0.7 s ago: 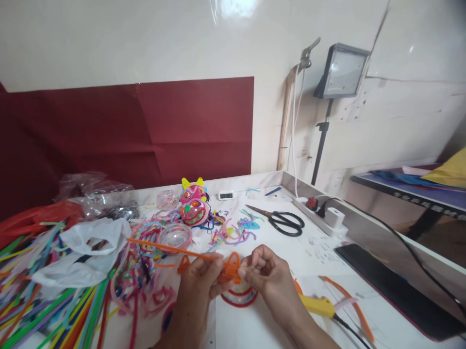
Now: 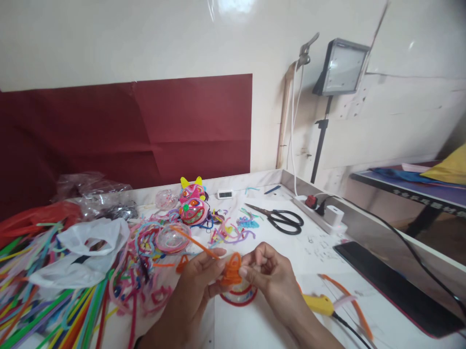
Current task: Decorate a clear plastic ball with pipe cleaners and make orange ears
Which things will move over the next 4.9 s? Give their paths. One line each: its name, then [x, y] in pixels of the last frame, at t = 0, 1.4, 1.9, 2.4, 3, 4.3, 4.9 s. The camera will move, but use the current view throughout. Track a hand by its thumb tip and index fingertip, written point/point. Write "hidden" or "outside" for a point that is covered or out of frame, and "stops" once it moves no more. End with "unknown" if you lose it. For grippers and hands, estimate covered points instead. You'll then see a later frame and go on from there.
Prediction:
long orange pipe cleaner with ear-shaped end: [231, 269] [239, 261] [239, 260] [233, 267] [229, 264] stops
left hand: [228, 259]/[225, 253] [242, 266]/[237, 257] [238, 263]/[229, 251] [231, 273]/[223, 259] [229, 270]/[219, 258] [224, 257]/[216, 250] [221, 253]/[218, 243]
right hand: [238, 272]/[258, 267] [246, 265]/[265, 272] [247, 265]/[266, 275] [241, 273]/[264, 286] [237, 272]/[259, 282] [231, 260]/[234, 266] [233, 256]/[237, 256]

